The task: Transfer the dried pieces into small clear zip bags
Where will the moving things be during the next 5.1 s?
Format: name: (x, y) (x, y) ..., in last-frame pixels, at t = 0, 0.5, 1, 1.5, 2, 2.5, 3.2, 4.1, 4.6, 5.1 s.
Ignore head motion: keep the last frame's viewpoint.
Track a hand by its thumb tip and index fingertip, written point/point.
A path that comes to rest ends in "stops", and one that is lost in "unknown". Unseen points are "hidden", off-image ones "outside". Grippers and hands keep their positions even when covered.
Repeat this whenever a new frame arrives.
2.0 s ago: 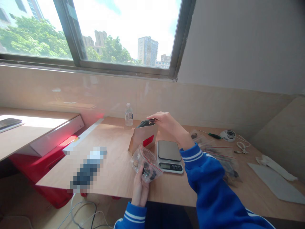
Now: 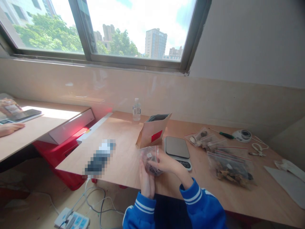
bunch of dried brown slices: hidden hidden (157, 165) (160, 152) (163, 147) (163, 113) (159, 118) hidden hidden hidden
right hand: (150, 162)/(146, 160) (155, 175)/(149, 170) (158, 167)/(157, 170) (160, 152)/(156, 152) (163, 147)/(160, 147) (163, 113)/(160, 113) (162, 118)/(160, 117) (161, 153)/(159, 155) (161, 175)/(151, 176) unknown

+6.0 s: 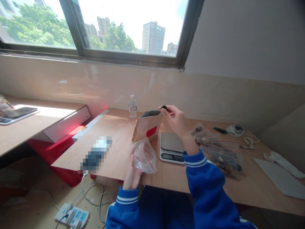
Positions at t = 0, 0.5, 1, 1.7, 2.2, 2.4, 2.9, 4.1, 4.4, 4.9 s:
small clear zip bag: (144, 156) (143, 156) (157, 166) (149, 167) (141, 167) (135, 164) (130, 162) (133, 165) stops
small clear zip bag: (225, 163) (225, 163) (225, 163) (225, 163) (225, 163) (225, 163) hidden (161, 172) (164, 173) (165, 175)
left hand: (135, 154)/(135, 146) (135, 153)/(137, 147) (142, 156)/(144, 152) (141, 158)/(141, 164) (134, 159)/(134, 163) (125, 159)/(123, 159) (138, 166)/(140, 160) (157, 158)/(158, 166) (160, 161)/(160, 170) (161, 163)/(158, 172)
right hand: (161, 111)/(159, 110) (162, 117)/(159, 115) (167, 152)/(156, 153) (163, 157)/(160, 155) (170, 164)/(171, 158) (204, 155)/(201, 149) unknown

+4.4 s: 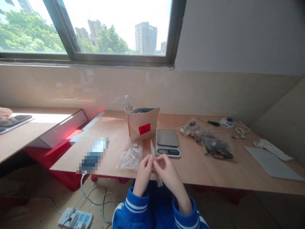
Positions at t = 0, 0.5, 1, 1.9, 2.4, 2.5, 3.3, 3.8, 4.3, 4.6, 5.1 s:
small clear zip bag: (156, 164) (158, 166) (166, 163) (147, 149) (144, 149) (143, 149) (140, 149) (139, 149) (140, 148) stops
bunch of black and tan dried slices: hidden hidden hidden hidden hidden hidden (145, 143) (144, 143) (144, 130) (146, 102) (146, 110)
left hand: (155, 155)/(155, 164) (156, 157)/(154, 166) (156, 157)/(156, 166) (142, 154)/(139, 144) (144, 153)/(139, 144) (143, 153)/(139, 144) (138, 152)/(138, 146) (138, 151)/(137, 145) (138, 151)/(138, 145) (139, 152)/(139, 146) (139, 152)/(140, 146)
right hand: (153, 160)/(155, 162) (157, 161)/(155, 166) (170, 154)/(171, 159) (155, 134)/(149, 133) (147, 150)/(145, 149) (146, 151)/(143, 151) (142, 148)/(140, 148) (141, 149)/(140, 142) (143, 128)/(143, 122) (145, 100)/(148, 95) (141, 112)/(142, 110)

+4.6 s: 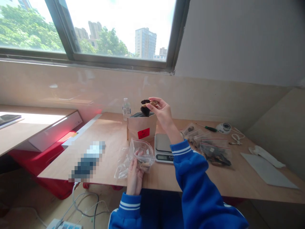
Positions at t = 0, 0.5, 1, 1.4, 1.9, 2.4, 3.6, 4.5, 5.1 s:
small clear zip bag: (142, 156) (142, 157) (143, 156) (140, 156) (140, 155) (139, 154) (133, 154) (135, 152) (139, 144)
bunch of black and tan dried slices: (147, 107) (146, 115) hidden hidden hidden hidden hidden hidden hidden
bunch of dried brown pieces: hidden hidden hidden hidden hidden (143, 151) (145, 107) hidden hidden
left hand: (137, 158)/(138, 151) (138, 158)/(138, 152) (138, 160)/(137, 152) (144, 162)/(136, 150) (142, 160)/(137, 154) (138, 159)/(137, 155) (129, 159)/(129, 160) (132, 160)/(130, 156) (141, 159)/(135, 150)
right hand: (147, 105)/(149, 99) (142, 116)/(143, 115) (153, 119)/(149, 124) (146, 151)/(144, 155) (142, 160)/(137, 157) (140, 157)/(136, 153) (142, 108)/(138, 109) (146, 108)/(140, 108) (148, 145)/(146, 143)

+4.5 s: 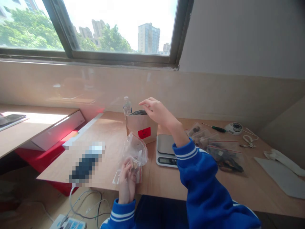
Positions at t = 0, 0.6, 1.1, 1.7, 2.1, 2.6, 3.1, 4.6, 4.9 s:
small clear zip bag: (135, 155) (139, 147) (138, 151) (139, 154) (142, 155) (140, 155) (133, 156) (150, 154) (156, 156)
small tan dried pieces: hidden hidden hidden hidden hidden (140, 159) (152, 142) hidden hidden
left hand: (131, 163)/(129, 158) (140, 163)/(134, 153) (138, 163)/(135, 156) (138, 162)/(135, 156) (138, 163)/(133, 160) (138, 162)/(134, 164) (129, 163)/(126, 166) (144, 165)/(141, 168) (144, 172)/(142, 172)
right hand: (145, 107)/(139, 107) (148, 148)/(146, 146) (142, 158)/(138, 152) (136, 159)/(134, 155) (138, 159)/(139, 157) (137, 160)/(139, 160) (153, 142)/(154, 140) (157, 139)/(159, 134) (165, 141)/(165, 143)

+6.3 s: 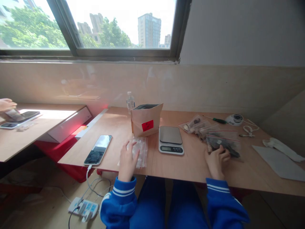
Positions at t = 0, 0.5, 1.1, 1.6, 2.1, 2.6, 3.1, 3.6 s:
small clear zip bag: (223, 146) (221, 147) (166, 165) (166, 158) (167, 154) (168, 156) (167, 159) (169, 163)
left hand: (137, 150)/(135, 143) (155, 153)/(154, 142) (167, 156)/(164, 161) (161, 152)/(161, 155) (165, 153)/(164, 159) (166, 153)/(163, 162) (164, 154)/(162, 163) (165, 157)/(164, 165)
right hand: (207, 149)/(219, 145) (226, 153)/(229, 149) (173, 153)/(172, 153) (164, 159)/(163, 160) (167, 160)/(164, 162) (168, 159)/(165, 164) (164, 158)/(162, 164) (168, 160)/(166, 164)

